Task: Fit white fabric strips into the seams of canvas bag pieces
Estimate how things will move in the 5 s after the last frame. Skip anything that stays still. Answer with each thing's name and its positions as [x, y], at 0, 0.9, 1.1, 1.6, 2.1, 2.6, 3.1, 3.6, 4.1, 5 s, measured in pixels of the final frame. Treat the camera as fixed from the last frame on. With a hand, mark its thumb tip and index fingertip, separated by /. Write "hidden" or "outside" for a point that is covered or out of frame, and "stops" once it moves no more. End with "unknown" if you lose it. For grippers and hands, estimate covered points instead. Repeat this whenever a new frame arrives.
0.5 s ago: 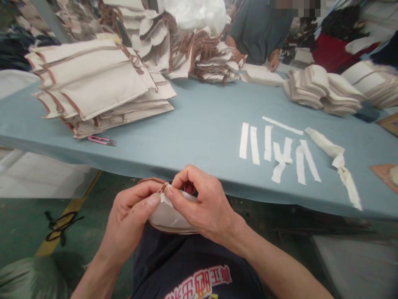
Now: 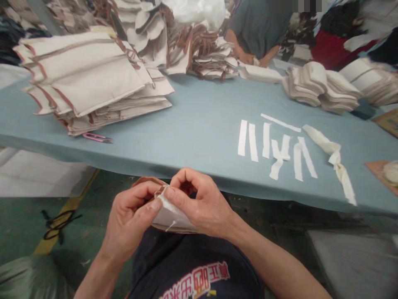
cream canvas bag piece with brown lining: [170, 218] [171, 218] [171, 219] [172, 218] [169, 220] [168, 226] [172, 232] [184, 237] [176, 254] [188, 244]
white fabric strip: [168, 205] [172, 206] [172, 206] [172, 204] [171, 208] [174, 216] [186, 237] [179, 238] [184, 268] [185, 245]
right hand: [158, 192]/[171, 197] [155, 192]/[174, 196] [156, 192]/[175, 197] [161, 191]/[177, 197] [155, 196]/[174, 199] [150, 201]/[171, 201] [152, 211]/[176, 210] [165, 194]/[177, 202] [144, 241]/[173, 202] [181, 203]/[186, 208]

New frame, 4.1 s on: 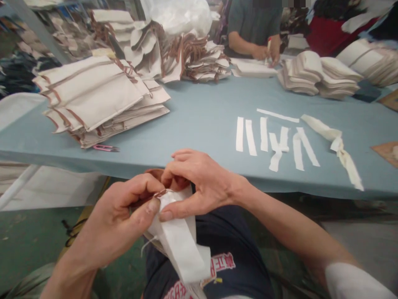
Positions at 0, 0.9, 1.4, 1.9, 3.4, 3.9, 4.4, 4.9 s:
cream canvas bag piece with brown lining: [176, 234] [188, 230] [183, 232] [182, 239] [193, 248] [190, 231] [193, 225] [176, 205]
white fabric strip: [183, 245] [186, 231] [192, 233] [193, 237] [192, 245] [196, 232] [196, 224] [170, 185]
left hand: [168, 198]/[167, 210] [162, 202]/[175, 203] [170, 200]/[168, 214] [171, 210]/[171, 217] unknown
right hand: [149, 225]/[172, 195] [180, 196]/[185, 200] [192, 196]/[185, 207] [188, 199]/[184, 210] [184, 218]/[193, 214] [182, 198]/[185, 203] [176, 181]/[190, 188] [163, 183]/[173, 183]

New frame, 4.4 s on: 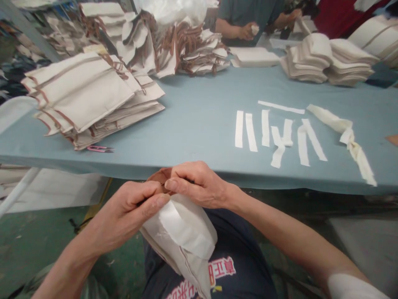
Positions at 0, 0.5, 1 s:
cream canvas bag piece with brown lining: [181, 233] [163, 211] [154, 213]
white fabric strip: [183, 232] [157, 189] [153, 202]
right hand: [161, 186]/[180, 191] [147, 188]/[160, 187] [148, 213]/[172, 222]

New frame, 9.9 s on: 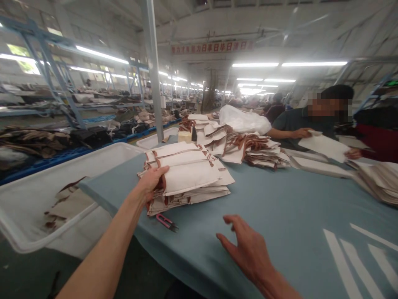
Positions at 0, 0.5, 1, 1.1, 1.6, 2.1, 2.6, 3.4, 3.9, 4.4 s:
cream canvas bag piece with brown lining: [183, 174] [194, 155] [301, 282] outside outside outside hidden outside outside outside
right hand: [221, 232]/[220, 221] [216, 160]/[214, 172] [391, 261]/[372, 283] outside outside unknown

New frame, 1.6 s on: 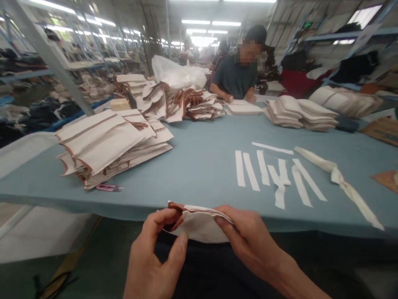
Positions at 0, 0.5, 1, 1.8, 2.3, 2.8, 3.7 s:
cream canvas bag piece with brown lining: [200, 224] [194, 242] [212, 272] [188, 266] [178, 256] [177, 257] [182, 246]
left hand: [178, 229]/[176, 218] [195, 247]/[196, 258] [194, 253]/[195, 269] [185, 252]/[185, 265] [176, 258]/[177, 280] [176, 270]/[176, 284] [177, 248]/[183, 265]
right hand: [214, 217]/[210, 229] [197, 263]/[207, 252] [192, 262]/[204, 256] [185, 251]/[195, 256] [174, 268]/[183, 272] [173, 279]/[179, 272] [179, 254]/[195, 262]

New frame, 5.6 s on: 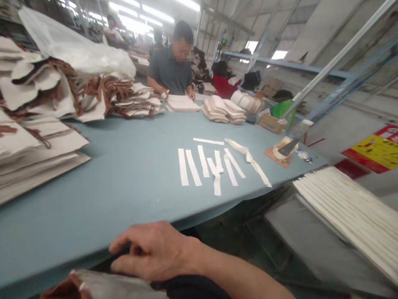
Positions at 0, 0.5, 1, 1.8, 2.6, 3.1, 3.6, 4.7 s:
white fabric strip: [183, 167] [183, 167] [161, 199] [128, 264] outside [123, 287] outside outside
right hand: [112, 270]/[113, 252] [178, 167]/[182, 161] [155, 195]/[158, 196] [141, 265]/[157, 256] [83, 289]/[101, 291] outside outside outside

